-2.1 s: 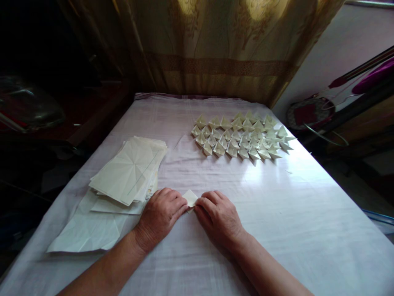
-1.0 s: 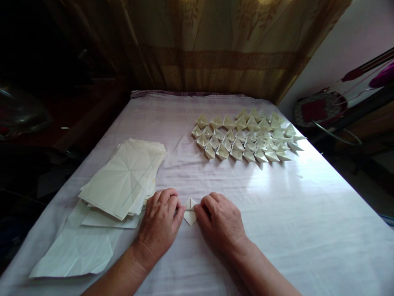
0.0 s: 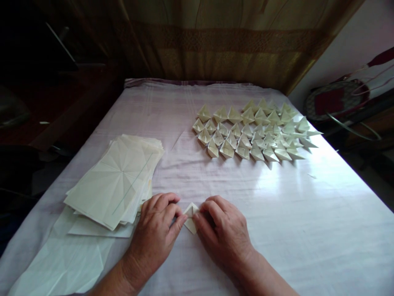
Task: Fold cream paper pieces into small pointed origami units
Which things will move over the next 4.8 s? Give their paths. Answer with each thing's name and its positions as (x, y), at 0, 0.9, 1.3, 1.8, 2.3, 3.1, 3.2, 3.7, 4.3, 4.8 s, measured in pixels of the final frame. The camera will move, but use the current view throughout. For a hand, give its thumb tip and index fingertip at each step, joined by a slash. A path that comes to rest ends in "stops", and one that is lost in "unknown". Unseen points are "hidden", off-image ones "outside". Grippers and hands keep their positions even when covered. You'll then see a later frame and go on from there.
small folded cream paper piece: (191, 218) (192, 220) (193, 221) (192, 220) (194, 219) (191, 217) (192, 217) (194, 220) (194, 218) (206, 213)
left hand: (182, 214)/(179, 219) (183, 213)/(186, 211) (182, 213)/(193, 208) (184, 213)/(192, 207) (188, 209)/(192, 207) (179, 209)/(188, 205) (181, 209)/(188, 205) (194, 208)/(195, 210) (189, 210)/(191, 212) (195, 214)/(199, 207)
right hand: (199, 211)/(202, 219) (199, 209)/(199, 215) (203, 211)/(198, 215) (201, 209)/(200, 211) (203, 210)/(201, 215) (203, 209)/(201, 214) (203, 209)/(201, 214) (204, 209)/(202, 210) (214, 208)/(210, 198) (217, 214)/(209, 217)

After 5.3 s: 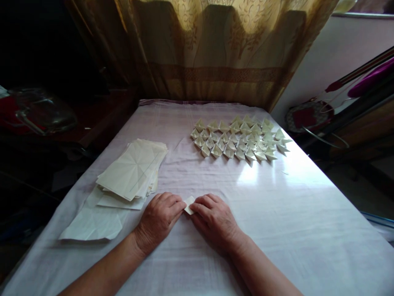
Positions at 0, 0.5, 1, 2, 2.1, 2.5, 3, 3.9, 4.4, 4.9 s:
left hand: (182, 208)/(186, 209) (184, 204)/(182, 208) (183, 201)/(181, 204) (184, 206)/(184, 208) (184, 205)/(184, 208) (185, 203)/(183, 206) (184, 201)/(184, 201) (180, 200)/(182, 199) (179, 201)/(182, 199) (180, 201)/(186, 202)
right hand: (192, 212)/(190, 213) (198, 204)/(198, 210) (198, 202)/(200, 209) (200, 208)/(199, 211) (200, 209)/(200, 211) (201, 205)/(201, 211) (201, 205)/(197, 203) (192, 200)/(196, 205) (194, 195)/(197, 201) (194, 200)/(197, 200)

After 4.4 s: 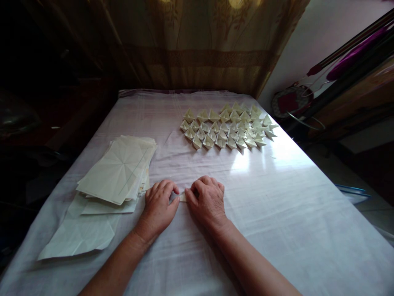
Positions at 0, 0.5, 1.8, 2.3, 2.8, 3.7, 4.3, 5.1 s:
small folded cream paper piece: (183, 197) (183, 198) (191, 195) (186, 176) (183, 167) (183, 170) (183, 168) (185, 171)
left hand: (174, 197)/(177, 195) (175, 197)/(182, 197) (184, 198)/(187, 194) (180, 172)/(182, 174) (181, 169)/(179, 170) (180, 171)/(181, 175) (178, 168)/(180, 169) (181, 172)/(183, 174)
right hand: (189, 189)/(192, 195) (189, 194)/(192, 194) (200, 197)/(197, 199) (192, 174)/(192, 171) (189, 167)/(188, 170) (185, 170)/(184, 173) (189, 168)/(183, 167) (191, 167)/(188, 167)

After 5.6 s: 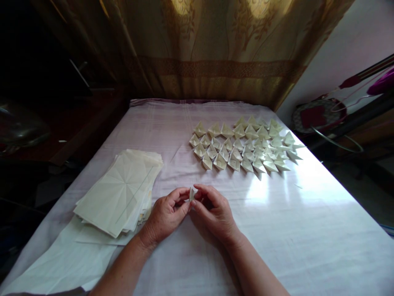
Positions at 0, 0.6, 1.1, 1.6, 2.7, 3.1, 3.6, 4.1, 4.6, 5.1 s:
small folded cream paper piece: (192, 195) (188, 198) (189, 197) (191, 200) (191, 199) (190, 202) (189, 200) (190, 203) (189, 202) (186, 201)
left hand: (191, 203)/(192, 193) (189, 201)/(190, 193) (188, 202)/(191, 192) (184, 201)/(192, 194) (191, 205)/(190, 205) (184, 202)/(189, 200) (186, 204)/(189, 201) (183, 203)/(188, 201) stops
right hand: (195, 200)/(194, 188) (192, 205)/(191, 196) (196, 202)/(192, 197) (201, 202)/(194, 201) (200, 205)/(189, 205) (196, 204)/(190, 205) (193, 206)/(191, 206) (195, 202)/(189, 202) (196, 201)/(187, 197) (193, 201)/(190, 201)

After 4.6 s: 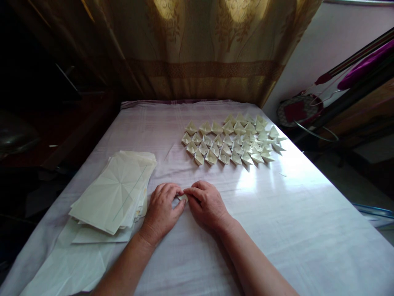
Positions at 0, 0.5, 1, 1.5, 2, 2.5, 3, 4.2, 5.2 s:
small folded cream paper piece: (183, 197) (181, 196) (181, 198) (184, 199) (186, 198) (185, 197) (184, 196) (184, 197) (186, 188)
left hand: (181, 199)/(182, 196) (181, 198)/(180, 195) (181, 199)/(180, 194) (181, 202)/(184, 197) (183, 210)/(186, 195) (177, 213)/(187, 199) (177, 217)/(185, 202) (175, 218)/(185, 205) (184, 188)/(185, 185)
right hand: (189, 195)/(182, 193) (187, 195)/(184, 196) (186, 195)/(185, 195) (189, 190)/(186, 191) (190, 198)/(183, 192) (193, 206)/(186, 199) (191, 212)/(183, 203) (191, 212)/(185, 204) (189, 188)/(186, 191)

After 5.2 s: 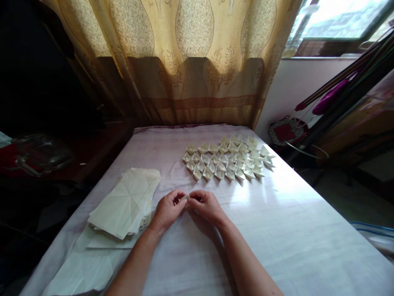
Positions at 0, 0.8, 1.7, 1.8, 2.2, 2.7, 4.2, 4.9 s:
left hand: (185, 200)/(186, 197) (184, 200)/(185, 205) (180, 194)/(181, 197) (178, 192)/(179, 196) (175, 193)/(175, 197) (179, 198)/(181, 202) (181, 199)/(180, 201) (177, 195)/(178, 198)
right hand: (188, 200)/(186, 203) (190, 201)/(191, 208) (191, 193)/(190, 199) (192, 193)/(191, 198) (197, 194)/(197, 199) (193, 196)/(192, 200) (187, 201)/(187, 200) (189, 199)/(187, 202)

